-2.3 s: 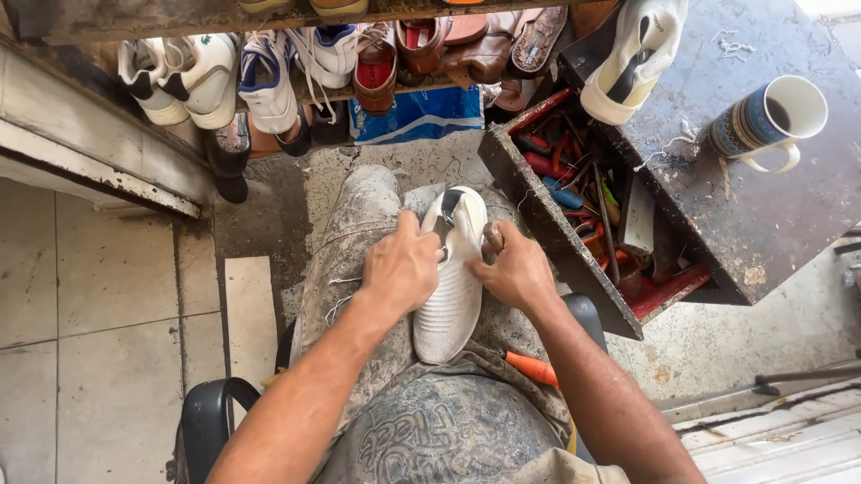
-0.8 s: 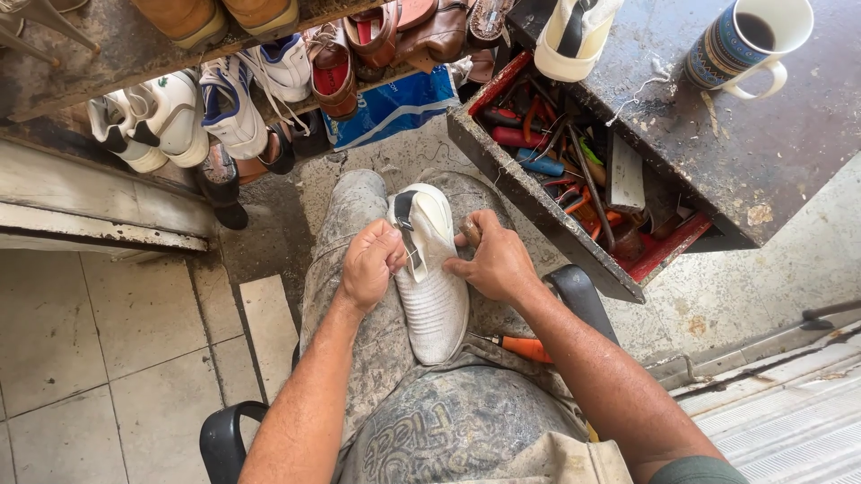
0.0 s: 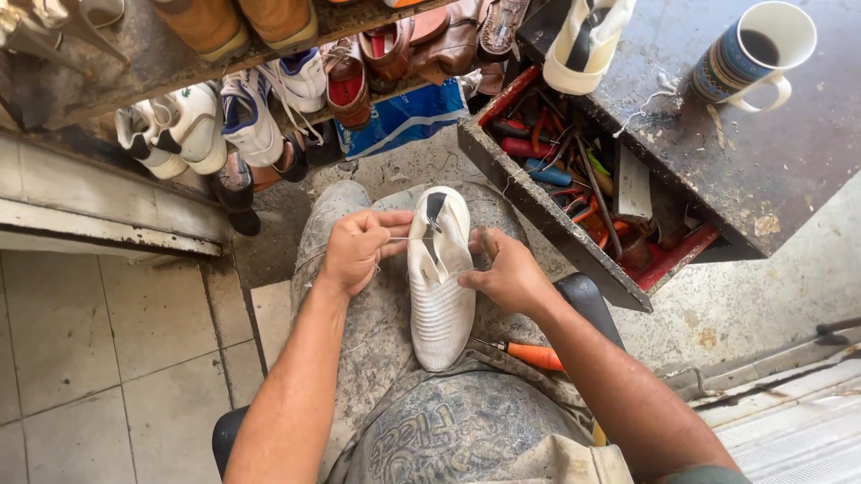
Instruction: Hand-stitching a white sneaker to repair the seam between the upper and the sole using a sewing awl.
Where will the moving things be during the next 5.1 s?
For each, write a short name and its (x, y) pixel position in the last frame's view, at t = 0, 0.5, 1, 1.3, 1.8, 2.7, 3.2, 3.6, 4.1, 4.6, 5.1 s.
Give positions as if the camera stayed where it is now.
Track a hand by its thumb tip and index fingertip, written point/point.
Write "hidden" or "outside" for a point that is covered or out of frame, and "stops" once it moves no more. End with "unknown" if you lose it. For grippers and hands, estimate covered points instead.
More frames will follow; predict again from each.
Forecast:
white knit sneaker: (440, 280) (420, 285) (424, 283) (415, 282) (423, 285) stops
wooden-handled knife: (487, 246) (479, 259) (473, 267) (485, 266) (507, 264) (457, 270) (451, 284) (669, 139) (717, 150) stops
long white thread: (401, 239) (361, 264) (322, 289) (319, 332) (407, 246) (425, 235) (343, 294) (333, 298) (365, 338) (417, 338) hidden
left hand: (390, 236)/(377, 245) (374, 257)/(358, 271) (391, 242)/(381, 262) (374, 253)/(376, 265) (389, 256)/(384, 264) (404, 254)/(406, 246) (311, 224)/(310, 220) (290, 274)/(287, 265) (320, 356)/(340, 350) (321, 373)/(322, 378) (433, 355)/(431, 312)
right hand: (456, 282)/(471, 243) (445, 300)/(458, 263) (425, 307)/(460, 274) (431, 280)/(449, 261) (469, 258)/(475, 254) (439, 266)/(443, 262) (434, 284)/(445, 281) (655, 158)/(673, 138) (472, 316)/(455, 255) (493, 325)/(489, 332) (606, 216)/(608, 195)

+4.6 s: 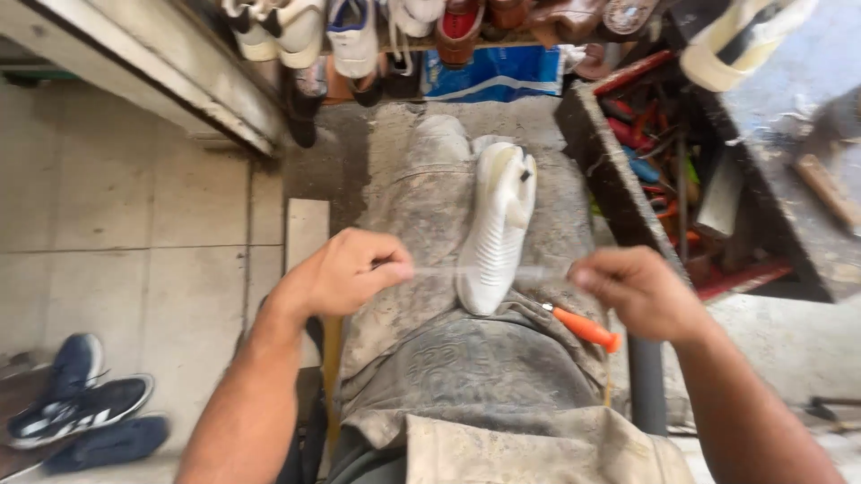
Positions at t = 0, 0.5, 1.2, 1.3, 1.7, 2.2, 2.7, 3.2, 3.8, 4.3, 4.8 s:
white knit sneaker: (496, 229) (496, 229) (517, 205) (530, 188) (528, 174) (530, 181) (527, 186) (527, 186) (525, 191) (500, 220) (500, 220)
long white thread: (484, 273) hidden hidden hidden hidden hidden (469, 324) stops
short white thread scrap: (767, 128) (767, 128) (713, 156) (706, 161) (603, 237) (786, 76) stops
long white thread: hidden hidden hidden hidden hidden hidden hidden (612, 162) (626, 149) (580, 178) (503, 250)
left hand: (410, 267)/(406, 274) (491, 295)/(502, 255) (512, 241)/(520, 223) (557, 234)/(570, 199) (596, 226)/(600, 235) (541, 212)/(545, 207) (556, 210)/(567, 186) (557, 208)/(565, 182) (549, 207)/(556, 180) (591, 156)/(588, 157) (481, 240)/(481, 245)
right hand: (578, 277)/(568, 284) (711, 214)/(719, 196) (754, 138)/(750, 145) (743, 147)/(731, 159) (677, 186)/(691, 187) outside (658, 150)/(652, 127) (629, 146)/(638, 145) (666, 138)/(646, 119) (612, 173)/(607, 151) (534, 266)/(529, 247)

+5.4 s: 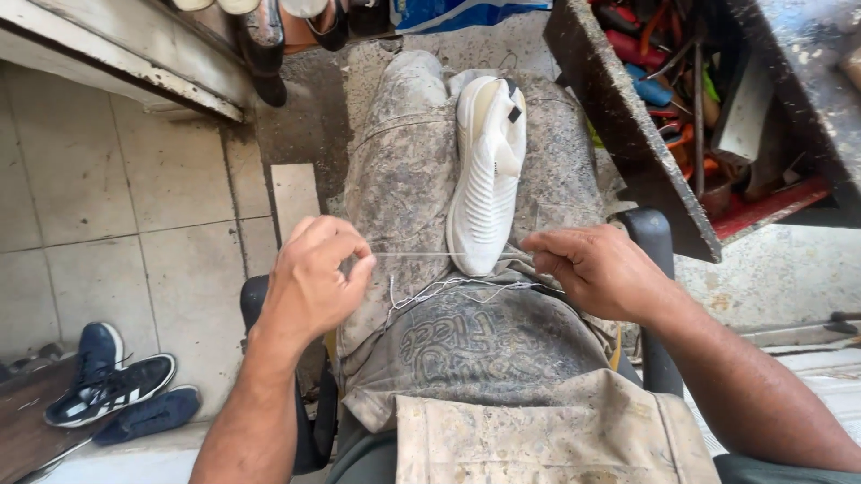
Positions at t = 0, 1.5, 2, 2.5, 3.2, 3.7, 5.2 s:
long white thread: (451, 285) hidden hidden hidden (461, 271) (490, 268) (503, 227)
long white thread: (430, 254) (502, 226) (546, 257) (491, 245) (617, 238) (639, 231) (655, 236)
left hand: (369, 257)/(361, 264) (383, 219)/(393, 239) (466, 258)/(470, 276) (440, 204)/(449, 208) (469, 264)/(452, 272) (487, 284)/(472, 289) (508, 238)/(484, 200)
right hand: (533, 256)/(521, 248) (619, 226)/(620, 210) (554, 269)/(544, 226) (522, 240)/(515, 241) (528, 255)/(525, 261) (530, 216)/(532, 224) (518, 235)/(517, 242)

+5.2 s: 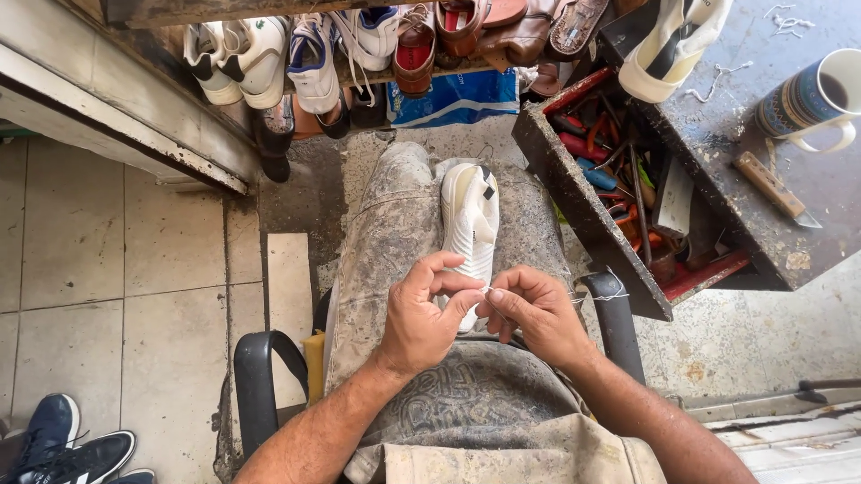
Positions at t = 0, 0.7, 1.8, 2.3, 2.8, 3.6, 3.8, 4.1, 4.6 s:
long white thread: (480, 290) (483, 292) (489, 296) (485, 295) (494, 289) (495, 297) (501, 312) (513, 313) (500, 307)
left hand: (480, 292)/(461, 261) (480, 290)/(464, 269) (489, 295)/(481, 273) (486, 289)/(488, 284) (489, 289)/(484, 260) (487, 308)/(495, 266) (479, 331)/(490, 259) (494, 332)/(494, 262) (496, 306)/(474, 271)
right hand: (490, 292)/(489, 298) (486, 299)/(484, 302) (493, 300)/(484, 304) (492, 296)/(488, 299) (503, 306)/(499, 304) (509, 302)/(501, 304) (514, 306)/(508, 313) (525, 307)/(519, 315) (513, 308)/(502, 310)

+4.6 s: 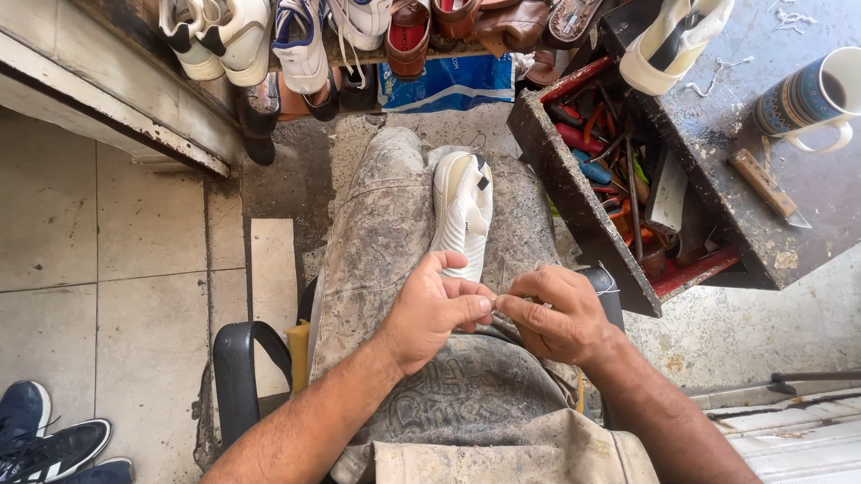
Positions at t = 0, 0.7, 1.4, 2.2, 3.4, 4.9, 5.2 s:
long white thread: (494, 304) (512, 312) (491, 304) (484, 305) (470, 261) (450, 272) (448, 273)
long white thread: (605, 285) (610, 284) (607, 284) (601, 286) (503, 271) (496, 270) (494, 267)
left hand: (489, 303)/(467, 265) (505, 315)/(470, 271) (477, 307)/(472, 278) (464, 305)/(480, 298) (417, 247)/(413, 236) (366, 219)/(364, 249) (369, 219)/(364, 247)
right hand: (508, 306)/(497, 308) (520, 307)/(524, 311) (507, 304)/(503, 307) (499, 305)/(498, 311) (518, 286)/(514, 282) (500, 269)/(513, 271) (498, 266)/(514, 271)

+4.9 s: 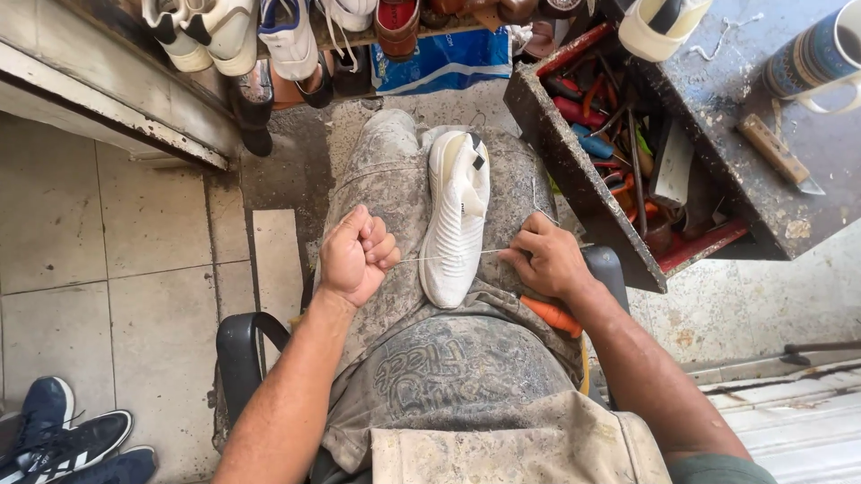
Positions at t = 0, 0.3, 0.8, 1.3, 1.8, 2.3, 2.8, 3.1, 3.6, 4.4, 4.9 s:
long white thread: (451, 255) (449, 257) (445, 258) (451, 273) (476, 398) (476, 401) (477, 400) (474, 397) (474, 398) (392, 230) (371, 215)
long white thread: (498, 251) (495, 249) (491, 249) (498, 272) (492, 322) (493, 324) (494, 323) (494, 325) (491, 326) (494, 259) (495, 201)
left hand: (363, 206)/(362, 236) (366, 205)/(362, 234) (362, 207)/(356, 236) (406, 252)/(403, 263) (457, 394)/(452, 410) (453, 393)/(445, 411) (454, 393)/(444, 410) (453, 391)/(445, 410) (451, 392)/(441, 410) (380, 274)/(387, 276) (354, 214)/(363, 216)
right hand: (502, 251)/(516, 252) (500, 248)/(516, 252) (499, 247)/(516, 252) (510, 274)/(522, 283) (535, 359)/(544, 382) (529, 359)/(541, 383) (529, 357)/(542, 382) (528, 353)/(542, 378) (529, 351)/(541, 376) (406, 125)/(421, 138) (376, 243)/(379, 255)

